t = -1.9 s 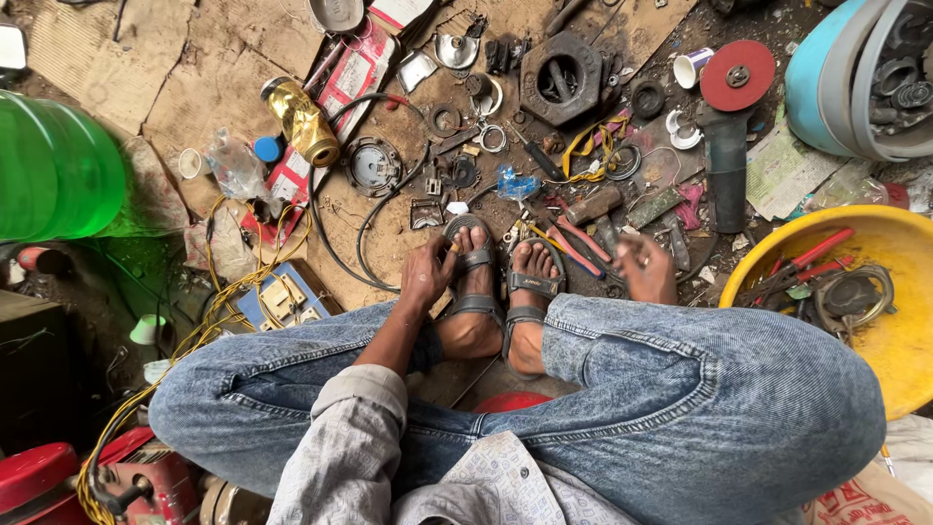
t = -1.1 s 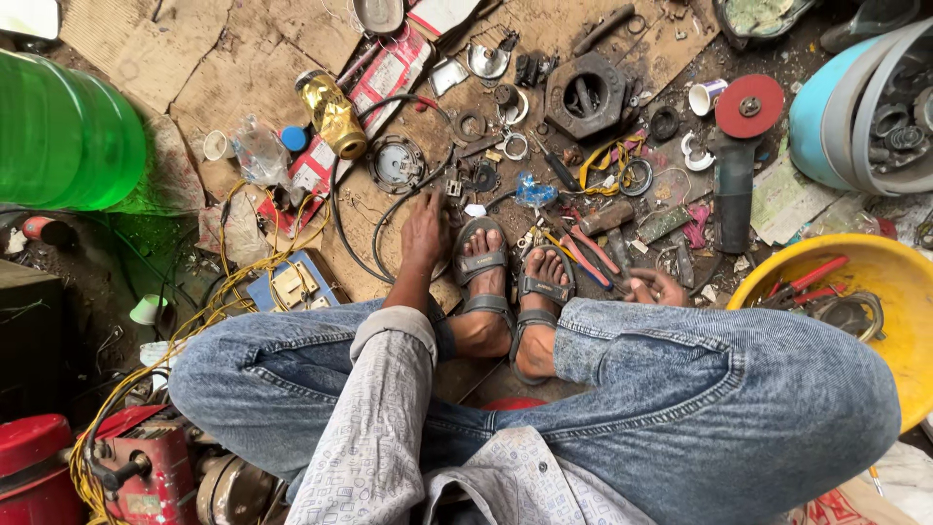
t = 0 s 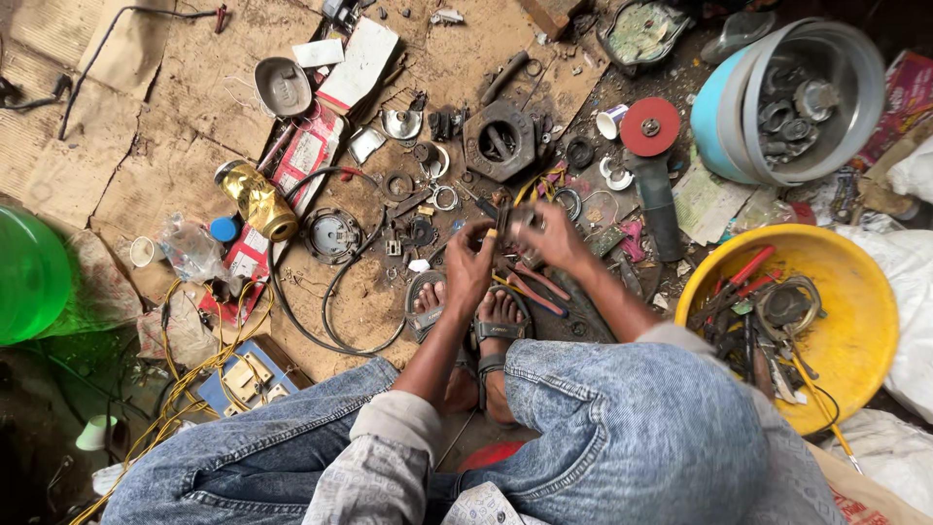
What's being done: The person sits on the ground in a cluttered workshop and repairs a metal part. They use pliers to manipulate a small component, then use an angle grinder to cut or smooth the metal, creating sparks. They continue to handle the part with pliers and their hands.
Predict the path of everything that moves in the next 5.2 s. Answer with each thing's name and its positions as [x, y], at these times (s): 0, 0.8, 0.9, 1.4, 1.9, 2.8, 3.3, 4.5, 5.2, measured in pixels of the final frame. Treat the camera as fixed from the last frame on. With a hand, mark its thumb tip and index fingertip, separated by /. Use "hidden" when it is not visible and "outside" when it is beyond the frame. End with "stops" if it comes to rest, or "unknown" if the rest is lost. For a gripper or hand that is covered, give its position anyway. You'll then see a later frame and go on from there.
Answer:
small grey metal part: [504, 223] [499, 143] [502, 143] [491, 144] [491, 144] [491, 144] [491, 144] [465, 125] [509, 133]
rusty hammer with dark handle: [553, 268] [553, 268] [553, 268] [562, 267] [551, 234] [558, 190] [526, 198] [595, 232] [587, 214]
left hand: [492, 231]/[492, 222] [459, 291]/[452, 274] [459, 293]/[452, 275] [459, 295]/[451, 274] [458, 302]/[449, 282] [453, 294]/[423, 270] [449, 295]/[427, 277] [472, 140]/[460, 139] [519, 167]/[500, 137]
right hand: [515, 227]/[516, 213] [494, 159]/[500, 139] [495, 159]/[500, 137] [571, 302]/[592, 290] [564, 279]/[575, 276] [557, 237]/[561, 252] [531, 211]/[548, 207] [599, 266]/[598, 291] [593, 249]/[593, 270]

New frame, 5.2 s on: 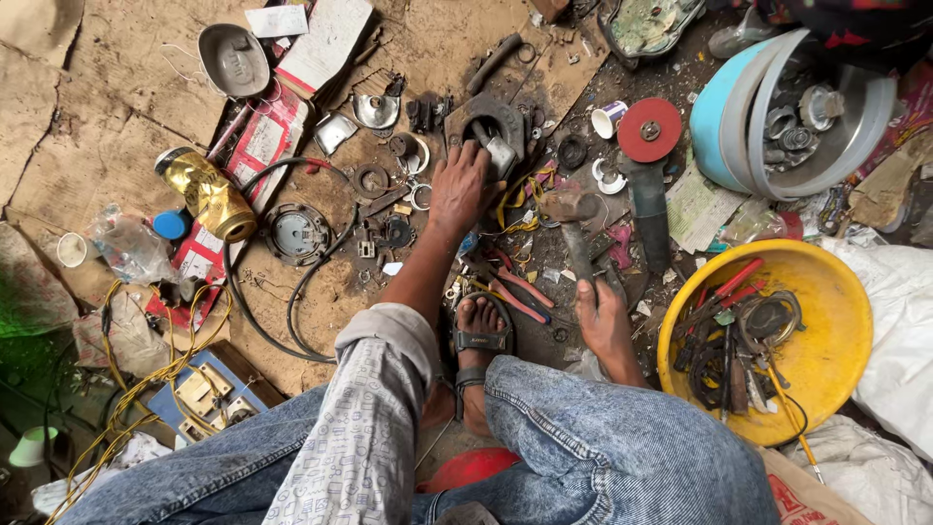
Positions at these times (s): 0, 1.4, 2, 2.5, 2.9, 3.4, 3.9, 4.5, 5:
small grey metal part: [496, 152] [493, 170] [493, 170] [496, 162] [499, 156] [505, 171] [529, 281] [559, 484] outside
rusty hammer with dark handle: [574, 236] [586, 189] [587, 223] [559, 266] [565, 260] stops
left hand: [504, 186]/[484, 152] [400, 283]/[371, 259] [428, 267]/[399, 241] [493, 190]/[508, 130] [493, 185]/[502, 142] [496, 209]/[496, 156] [530, 302]/[535, 262] [490, 475]/[603, 438] [492, 513]/[587, 502]
right hand: [582, 283]/[580, 301] [585, 248]/[587, 246] [583, 270]/[587, 268] [570, 306]/[600, 296] [537, 174]/[537, 154] [520, 165]/[516, 148] [729, 198]/[732, 190] outside/[632, 502] outside

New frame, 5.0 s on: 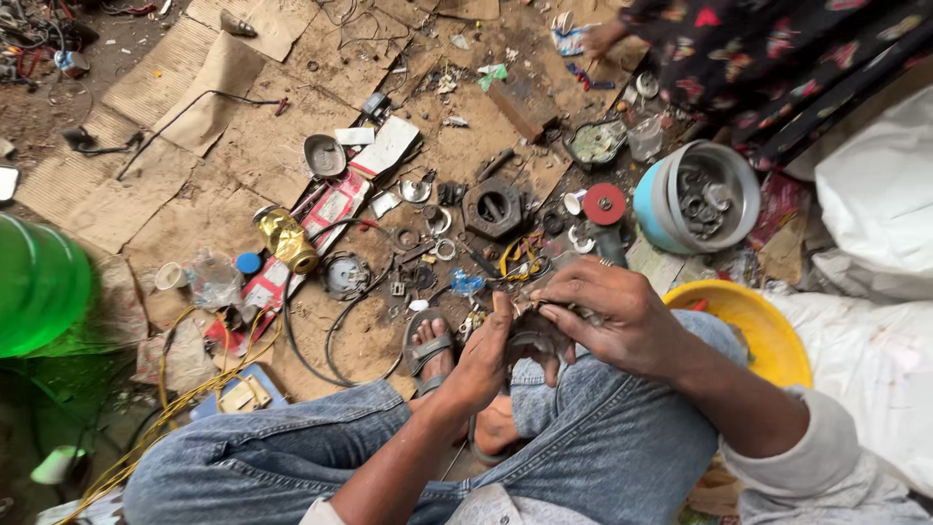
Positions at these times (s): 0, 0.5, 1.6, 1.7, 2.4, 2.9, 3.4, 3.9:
small grey metal part: [534, 330] [530, 324] [518, 306] [517, 298] [495, 261] [499, 253] [502, 251] [485, 263]
left hand: [496, 295]/[563, 329] [516, 305]/[527, 324] [492, 287]/[524, 298] [492, 281]/[519, 294] [499, 255]/[494, 257] [486, 235]/[493, 244] [492, 244]/[494, 249] [468, 245]/[477, 252]
right hand: [552, 319]/[539, 295] [544, 311]/[539, 303] [547, 288]/[544, 285] [546, 279]/[541, 277] [510, 244]/[505, 247] [518, 257]/[525, 248] [524, 255]/[530, 250] [526, 271]/[533, 268]

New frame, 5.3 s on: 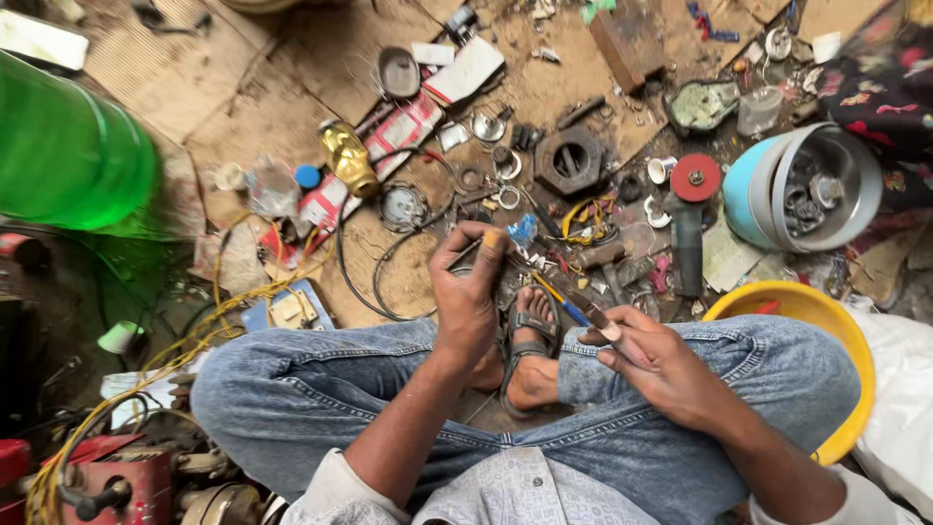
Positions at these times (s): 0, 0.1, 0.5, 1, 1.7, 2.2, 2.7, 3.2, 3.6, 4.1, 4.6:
small grey metal part: [499, 262] [493, 265] [508, 264] [509, 266] [509, 267] [509, 268] [508, 267] [524, 282] [534, 272] [523, 281] [522, 280]
pink-handled pliers: [612, 334] [607, 337] [594, 335] [599, 337] [594, 335] [592, 352] [598, 338] [600, 342] [597, 326] [595, 338] [594, 338]
left hand: [500, 239]/[503, 247] [497, 236]/[498, 247] [474, 229]/[498, 239] [468, 235]/[516, 240] [473, 232]/[514, 236] [473, 228]/[514, 243] [487, 229]/[524, 244] [528, 248]/[522, 272] [535, 247]/[524, 270] [518, 237]/[523, 261] [513, 235]/[522, 268]
right hand: [601, 360]/[591, 338] [596, 364]/[585, 344] [585, 360]/[580, 343] [592, 364]/[596, 352] [586, 347]/[588, 340] [580, 374]/[584, 394] [588, 361]/[572, 341] [589, 366]/[583, 341] [596, 350]/[595, 329] [588, 361]/[587, 334] [587, 361]/[586, 334]

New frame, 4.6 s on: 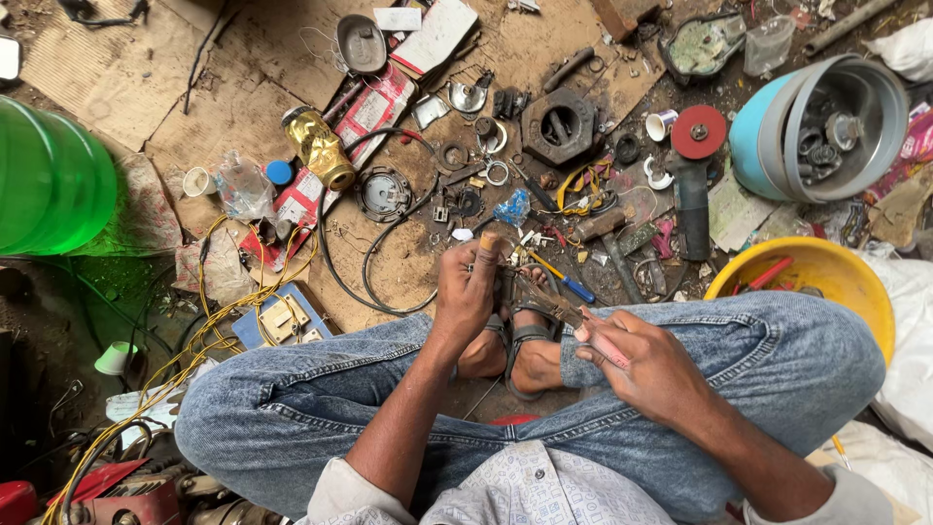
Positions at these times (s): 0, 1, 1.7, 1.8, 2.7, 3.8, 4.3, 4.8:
small grey metal part: [509, 283] [504, 281] [508, 291] [507, 289] [507, 290] [506, 302] [510, 294] [509, 252]
pink-handled pliers: [590, 334] [596, 335] [588, 337] [589, 338] [592, 335] [599, 343] [597, 332] [680, 225]
left hand: [494, 239]/[509, 268] [494, 239]/[496, 273] [501, 244]/[511, 262] [504, 244]/[516, 255] [507, 246]/[514, 256] [500, 248]/[519, 280] [492, 238]/[515, 277] [478, 209]/[519, 228]
right hand: [584, 359]/[581, 330] [585, 362]/[585, 341] [580, 366]/[574, 329] [580, 365]/[575, 332] [579, 365]/[576, 334] [582, 374]/[594, 371] [581, 364]/[592, 363] [678, 252]/[697, 242]

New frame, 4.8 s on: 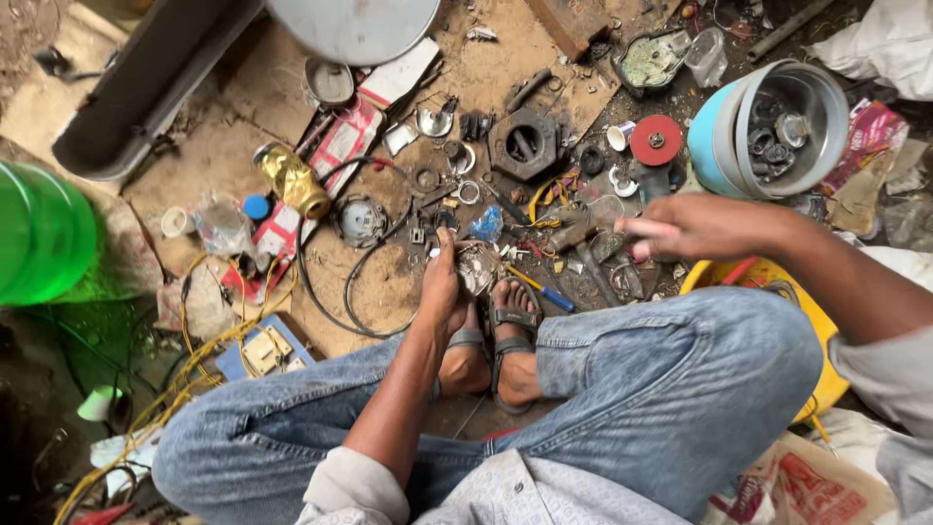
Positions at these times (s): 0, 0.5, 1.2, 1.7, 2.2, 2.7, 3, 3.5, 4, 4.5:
small grey metal part: [475, 268] [557, 116] [569, 117] [570, 120] [559, 137] [559, 137] [559, 137] [551, 130] [556, 143] [575, 182]
rusty hammer with dark handle: [582, 252] [582, 252] [601, 249] [609, 194] [579, 172] [570, 165] [596, 203] [563, 255] stops
pink-handled pliers: [641, 229] [579, 264] stops
left hand: [442, 229]/[485, 244] [553, 127]/[549, 124] [576, 147]/[576, 109] [557, 146]/[550, 104] [491, 177]/[477, 148] [493, 173]/[480, 150] [539, 177]/[521, 141] [558, 154]/[550, 109] [564, 158]/[551, 108] [587, 207]/[569, 148]
right hand: [638, 256]/[658, 244] [579, 275]/[575, 251] [612, 259]/[626, 246] [623, 199]/[621, 204] [590, 174]/[591, 180] [579, 166]/[585, 182] [601, 209]/[601, 219] [582, 174]/[586, 177] [566, 146]/[566, 140] [590, 187]/[583, 185]

